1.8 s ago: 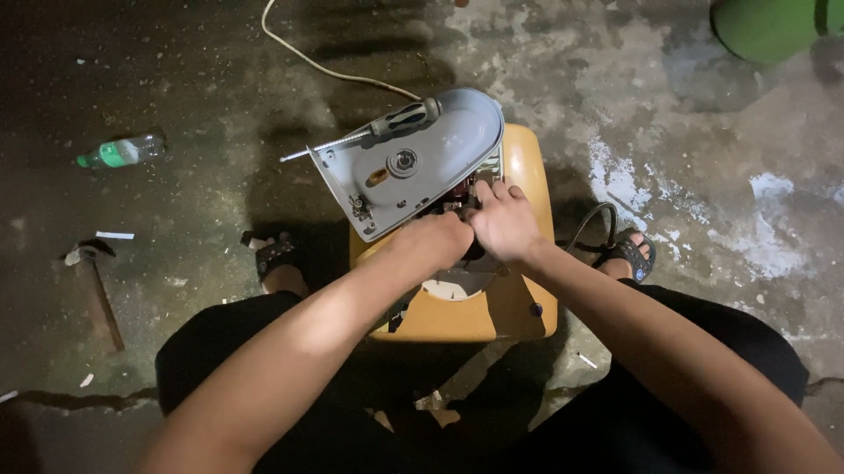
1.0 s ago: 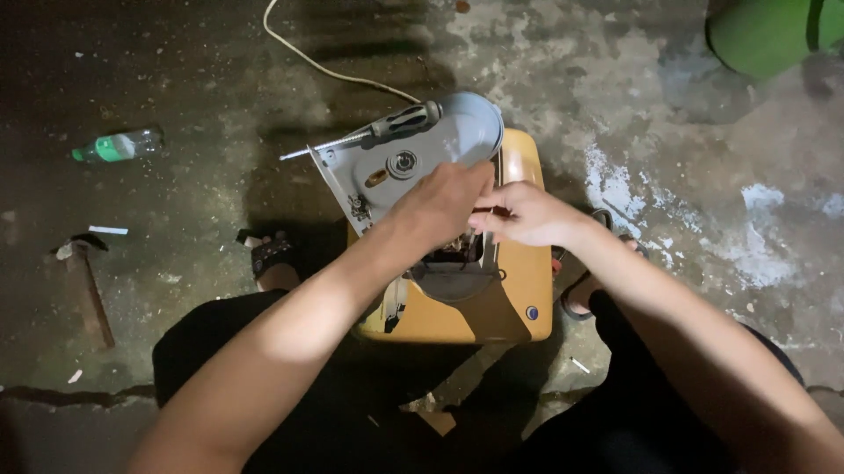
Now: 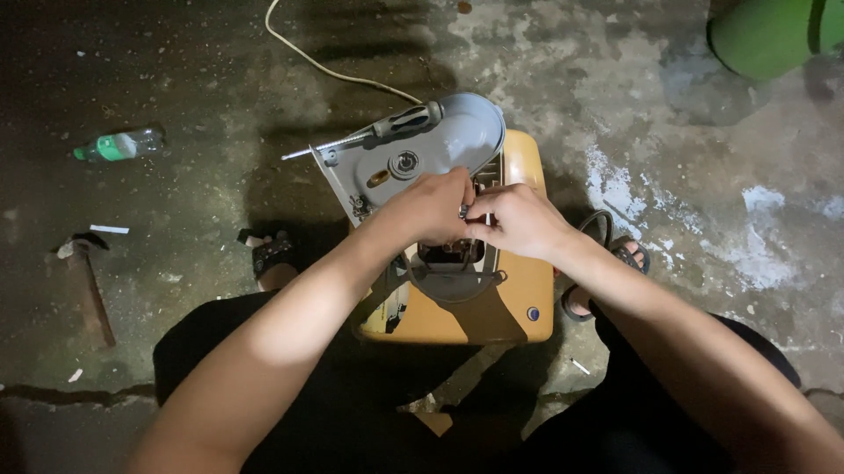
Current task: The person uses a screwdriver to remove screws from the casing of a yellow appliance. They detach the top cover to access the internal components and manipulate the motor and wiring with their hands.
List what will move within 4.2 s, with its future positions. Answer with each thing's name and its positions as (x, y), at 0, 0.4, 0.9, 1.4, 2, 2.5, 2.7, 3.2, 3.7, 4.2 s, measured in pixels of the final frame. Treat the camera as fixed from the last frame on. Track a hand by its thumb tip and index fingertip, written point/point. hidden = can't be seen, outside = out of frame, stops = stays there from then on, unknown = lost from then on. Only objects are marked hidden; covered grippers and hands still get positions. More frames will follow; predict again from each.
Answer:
left hand: (478, 235)/(462, 207) (461, 218)/(459, 201) (455, 224)/(457, 210) (453, 220)/(460, 207) (461, 212)/(455, 202) (459, 234)/(452, 223) (457, 236)/(453, 224) (459, 219)/(446, 216) (447, 215)/(435, 216) (437, 238)/(434, 245)
right hand: (467, 231)/(470, 223) (466, 217)/(470, 219) (462, 227)/(474, 233) (478, 240)/(478, 233) (480, 233)/(479, 227) (480, 233)/(481, 218) (477, 231)/(479, 208) (470, 229)/(476, 220) (474, 244)/(470, 234) (476, 236)/(473, 230)

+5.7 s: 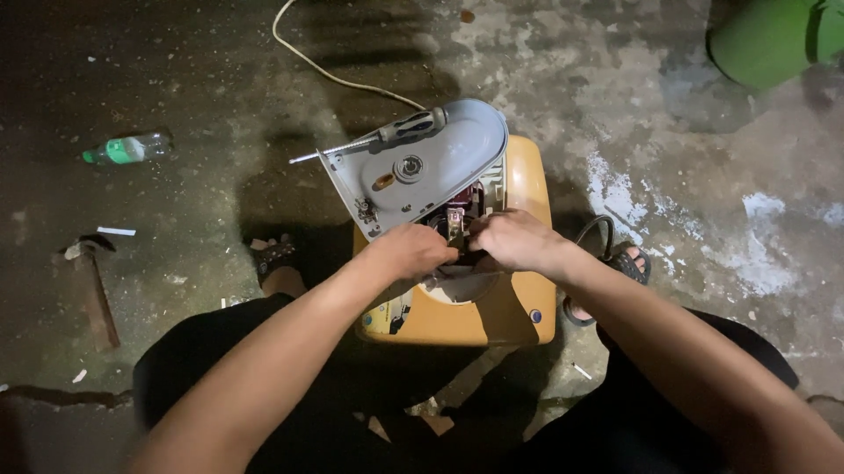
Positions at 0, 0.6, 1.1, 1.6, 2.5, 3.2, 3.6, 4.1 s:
grey plastic appliance cover: (414, 166) (414, 166) (412, 166) (413, 167) (413, 167) (413, 167) (422, 168) (440, 178)
left hand: (438, 246)/(441, 258) (454, 229)/(454, 228) (448, 159)/(453, 153) (442, 158)/(449, 155) (442, 158)/(451, 154) (432, 148)/(445, 146) (432, 149)/(444, 147) (428, 140)/(439, 136)
right hand: (478, 262)/(479, 253) (476, 268)/(483, 253) (472, 232)/(473, 208) (471, 244)/(457, 205) (473, 243)/(462, 217) (464, 192)/(464, 209) (463, 191)/(462, 204) (487, 197)/(484, 205)

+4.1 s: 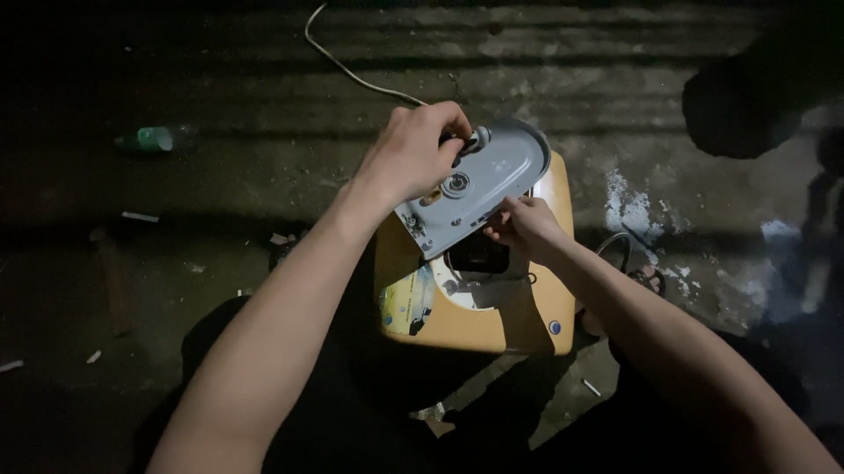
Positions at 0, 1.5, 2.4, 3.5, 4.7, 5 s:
grey plastic appliance cover: (460, 182) (465, 177) (460, 175) (450, 166) (453, 171) (455, 172)
small black plastic part: hidden hidden (510, 187) hidden hidden (472, 197)
left hand: (456, 143)/(466, 140) (479, 186)/(481, 185) (433, 232)/(441, 208) (451, 226)/(444, 200) (449, 197)/(452, 199) (448, 199)/(454, 189)
right hand: (503, 204)/(499, 211) (490, 201)/(487, 180) (522, 200)/(525, 190) (495, 218)/(496, 216) (498, 220)/(492, 191) (505, 200)/(506, 200)

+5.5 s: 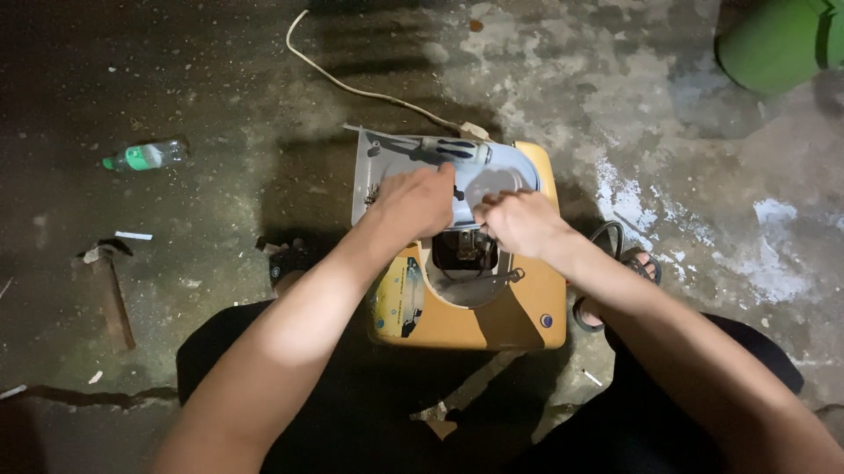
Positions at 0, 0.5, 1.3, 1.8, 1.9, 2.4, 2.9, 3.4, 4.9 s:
grey plastic appliance cover: (443, 182) (438, 223) (441, 263) stops
left hand: (435, 193)/(440, 173) (434, 192)/(436, 181) (434, 189)/(436, 198) (442, 197)/(442, 209) (441, 195)/(441, 209) (437, 191)/(437, 204) (434, 189)/(437, 198) (440, 194)/(438, 196) (451, 190)/(449, 191)
right hand: (490, 232)/(491, 225) (477, 273)/(483, 275) (490, 275)/(481, 267) (465, 215)/(465, 206) (467, 210)/(467, 203) (461, 201)/(461, 188) (460, 201)/(461, 187) (486, 191)/(473, 185) (476, 187)/(475, 188)

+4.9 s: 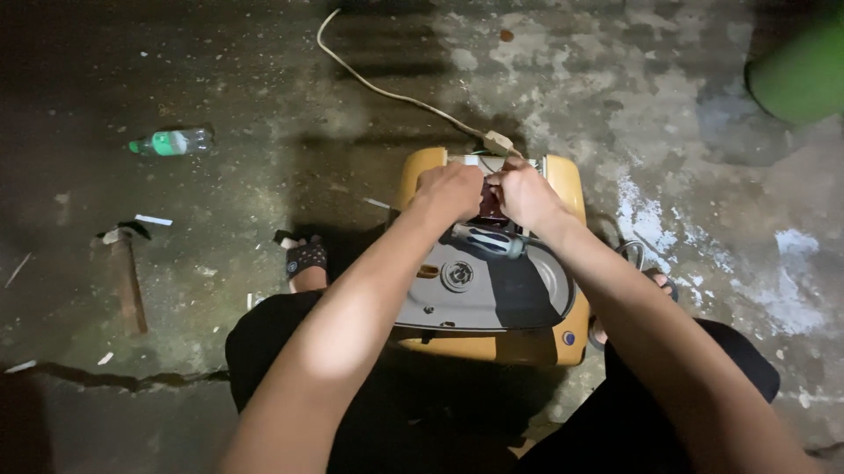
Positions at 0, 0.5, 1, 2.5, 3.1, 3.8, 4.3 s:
left hand: (468, 195)/(466, 196) (471, 187)/(477, 184) (473, 181)/(482, 174) (431, 233)/(439, 243) (432, 237)/(432, 245) (457, 232)/(449, 250) (457, 209)/(456, 218)
right hand: (493, 192)/(492, 194) (510, 190)/(512, 186) (516, 194)/(517, 186) (508, 220)/(498, 223) (488, 220)/(478, 221) (485, 221)/(470, 214) (488, 220)/(468, 212)

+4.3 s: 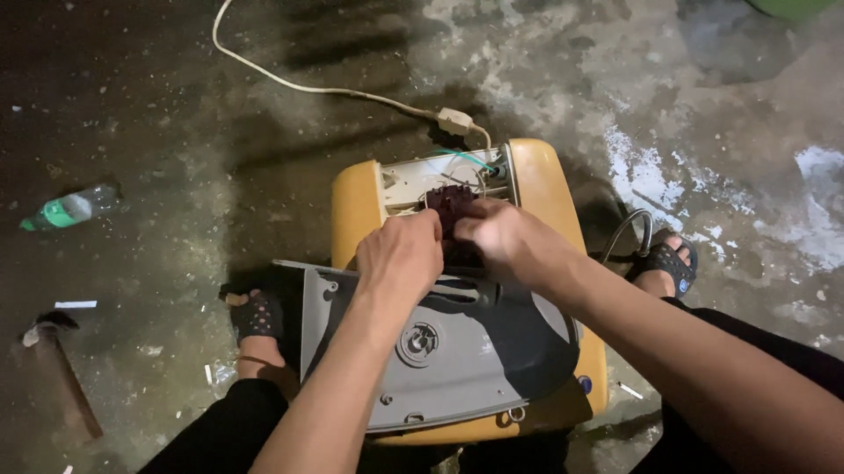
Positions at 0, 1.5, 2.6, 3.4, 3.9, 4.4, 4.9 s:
screwdriver with grey and black handle: (406, 283) (406, 283) (320, 202) (354, 238) (332, 211) (311, 194) (318, 193)
left hand: (430, 240)/(433, 249) (377, 283)/(393, 277) (334, 223)/(326, 159) (375, 240)/(362, 171) (361, 193)/(336, 121) (286, 129)/(280, 112) (288, 129)/(282, 113)
right hand: (471, 244)/(446, 237) (498, 247)/(493, 243) (504, 249)/(462, 238) (518, 253)/(487, 249) (498, 216)/(453, 196) (478, 310)/(431, 288) (473, 317)/(445, 294)

